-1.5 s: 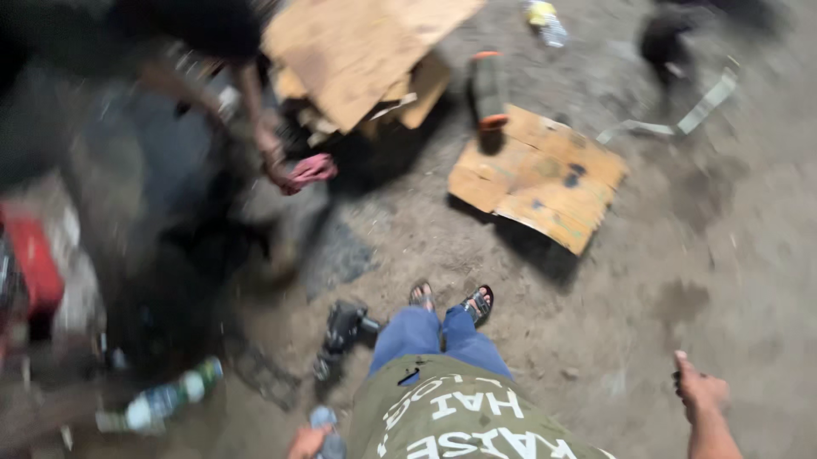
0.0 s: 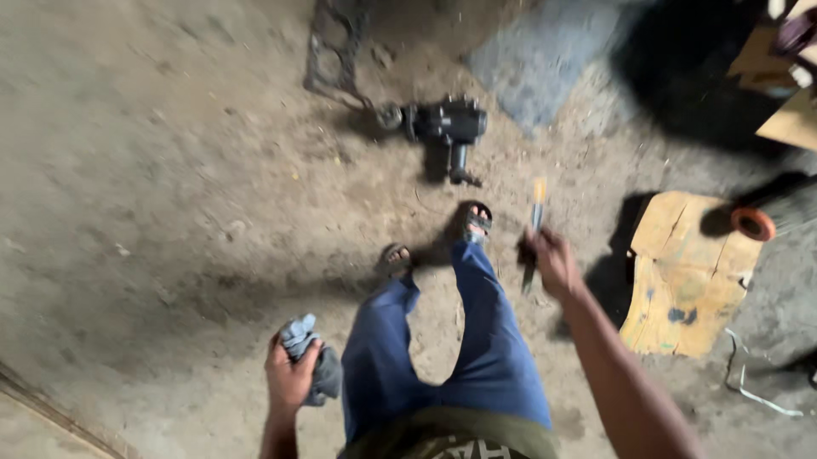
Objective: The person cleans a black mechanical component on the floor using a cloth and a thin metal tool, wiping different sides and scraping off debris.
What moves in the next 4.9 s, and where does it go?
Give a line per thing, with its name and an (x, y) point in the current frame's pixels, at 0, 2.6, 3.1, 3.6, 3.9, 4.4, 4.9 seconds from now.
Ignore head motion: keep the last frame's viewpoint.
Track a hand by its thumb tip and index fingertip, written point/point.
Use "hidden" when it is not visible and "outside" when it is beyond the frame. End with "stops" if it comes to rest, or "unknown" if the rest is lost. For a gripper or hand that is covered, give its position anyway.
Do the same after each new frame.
grey-blue cloth rag: (310, 357) (374, 92) stops
thin metal blade with yellow tip: (534, 235) hidden (488, 116) (488, 104) (485, 107) (480, 111) (475, 115)
left hand: (315, 344)/(302, 329) (376, 72)/(362, 62) (375, 77)/(362, 62) (377, 76)/(365, 58) (379, 75)/(366, 56) (384, 81)/(374, 65) (377, 77)/(367, 67)
right hand: (528, 230)/(523, 240) (456, 101)/(459, 104) (460, 110)/(460, 113) (457, 101)/(459, 104) (462, 121)/(460, 120) (459, 122)/(462, 123) (463, 114)/(468, 126)

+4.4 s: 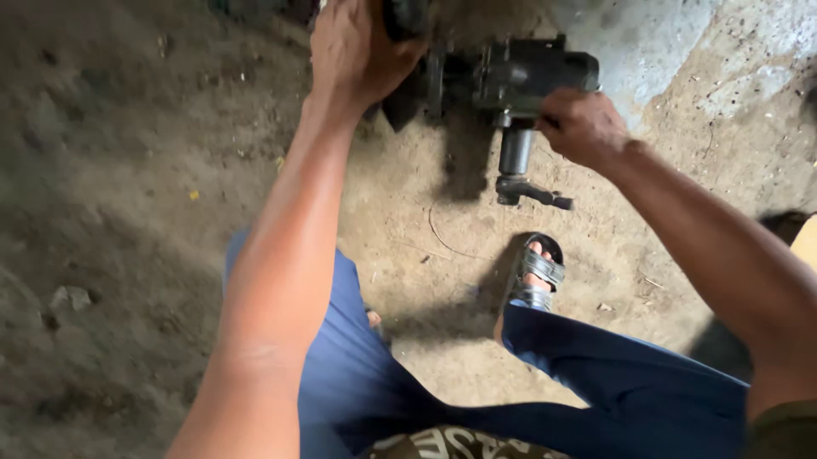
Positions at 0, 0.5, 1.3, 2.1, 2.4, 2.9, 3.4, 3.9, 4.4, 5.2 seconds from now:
grey-blue cloth rag: (403, 61) (399, 65) (397, 59) (365, 42) (366, 37) (373, 47) (346, 50) (350, 45) (356, 37) (362, 53)
thin metal blade with yellow tip: (596, 110) (581, 114) (591, 111) (497, 81) (452, 147) (472, 130) (465, 75) (470, 69) (528, 130) (512, 149)
left hand: (413, 34)/outside (404, 29)/outside (404, 22)/outside (366, 10)/outside (369, 2)/outside (377, 10)/outside (355, 28)/outside (357, 23)/outside (367, 19)/outside (370, 35)/outside
right hand: (544, 122)/(546, 122) (558, 110)/(559, 130) (543, 96)/(541, 97) (480, 93)/(472, 69) (443, 128)/(440, 134) (468, 134)/(474, 119) (449, 87)/(450, 82) (454, 94)/(459, 62) (541, 143)/(528, 69) (478, 125)/(488, 113)

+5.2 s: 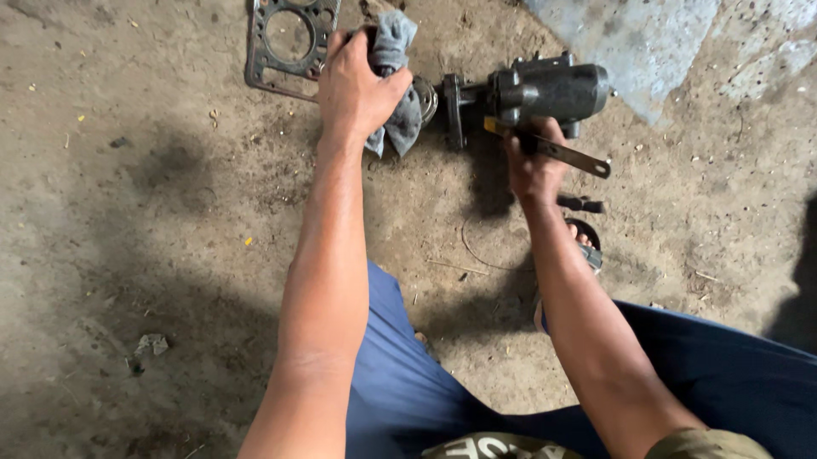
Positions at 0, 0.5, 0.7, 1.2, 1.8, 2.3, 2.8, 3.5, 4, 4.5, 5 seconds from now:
grey-blue cloth rag: (397, 87) (404, 104) stops
thin metal blade with yellow tip: (549, 148) (477, 154) (466, 160) (465, 167) (485, 172) (530, 145) (527, 108) (526, 101) (524, 126) (532, 127) (511, 107)
right hand: (512, 131)/(520, 118) (480, 148)/(484, 127) (472, 149)/(476, 142) (472, 145)/(497, 109) (482, 143)/(486, 118) (493, 127)/(496, 119) (490, 113)/(492, 112) (486, 113)/(493, 106) (483, 121)/(484, 116) (491, 119)/(493, 114) (490, 107)/(494, 111)

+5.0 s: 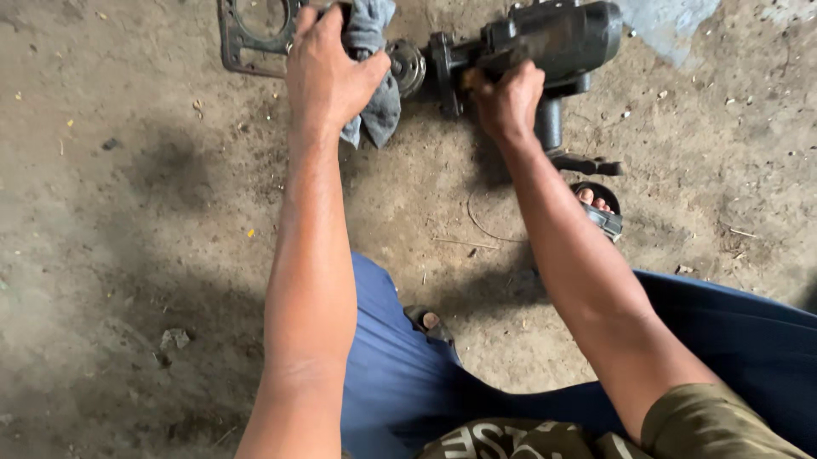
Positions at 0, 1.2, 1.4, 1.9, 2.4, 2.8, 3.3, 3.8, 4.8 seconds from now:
grey-blue cloth rag: (374, 74) (373, 79) (373, 84) (372, 78) (367, 61) (363, 68) (363, 76) (363, 72) (386, 41)
thin metal blade with yellow tip: (500, 66) (494, 83) (526, 104) (499, 118) (477, 106) (517, 66) (500, 68) (499, 68) (475, 100)
left hand: (375, 55)/(347, 19) (376, 53)/(347, 14) (378, 56)/(346, 16) (378, 62)/(348, 21) (374, 57)/(346, 21) (373, 60)/(344, 25) (370, 63)/(336, 23) (371, 57)/(338, 22) (396, 24)/outside
right hand: (476, 69)/(482, 72) (476, 80)/(480, 74) (475, 95)/(477, 88) (470, 107)/(475, 96) (461, 99)/(464, 88) (481, 74)/(480, 74) (463, 72)/(471, 70) (467, 82)/(476, 86) (461, 93)/(464, 89)

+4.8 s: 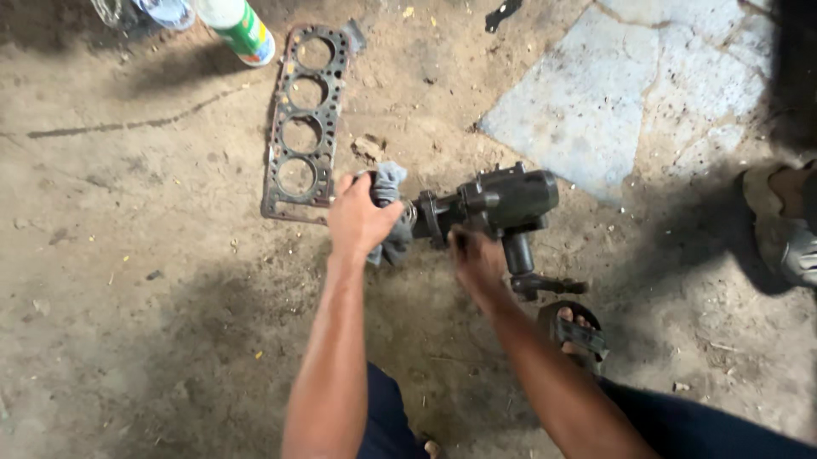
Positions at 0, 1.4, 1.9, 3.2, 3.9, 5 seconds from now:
grey-blue cloth rag: (392, 212) (409, 211) (396, 206) (398, 205) (386, 209) (338, 202)
thin metal blade with yellow tip: (467, 245) (557, 239) (557, 237) (634, 200) (531, 135) (460, 233)
left hand: (398, 202)/(373, 182) (417, 195)/(395, 173) (403, 196)/(381, 176) (404, 199)/(383, 176) (389, 198)/(368, 181) (324, 181)/(291, 167)
right hand: (455, 240)/(458, 237) (517, 233)/(522, 227) (514, 225)/(520, 220) (584, 187)/(581, 188) (524, 146)/(530, 138) (450, 226)/(454, 222)

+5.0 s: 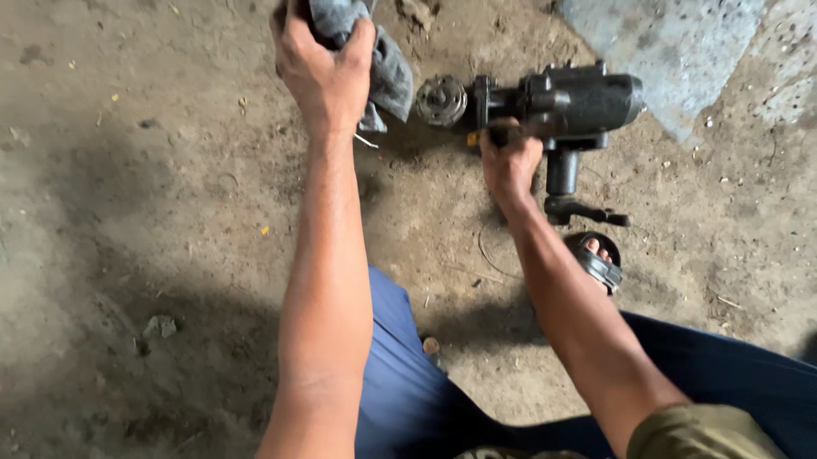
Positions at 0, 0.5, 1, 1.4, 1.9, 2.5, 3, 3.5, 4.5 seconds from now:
grey-blue cloth rag: (371, 57) (387, 68) (383, 62) (390, 60) (408, 55) (407, 60) (407, 57) (419, 53) (637, 140)
thin metal blade with yellow tip: (498, 135) (514, 121) (511, 127) (547, 126) (527, 162) (525, 145) (509, 125) (543, 178) hidden
left hand: (359, 21)/outside (377, 28)/outside (377, 23)/outside (390, 22)/outside (409, 20)/outside (408, 28)/outside (412, 40)/(377, 2) (426, 30)/outside (680, 135)/(644, 111)
right hand: (489, 124)/(494, 120) (487, 115)/(493, 108) (484, 127)/(489, 119) (510, 110)/(519, 99) (498, 128)/(504, 121) (504, 123)/(510, 113) (514, 105)/(514, 94) (526, 153)/(531, 144) unknown

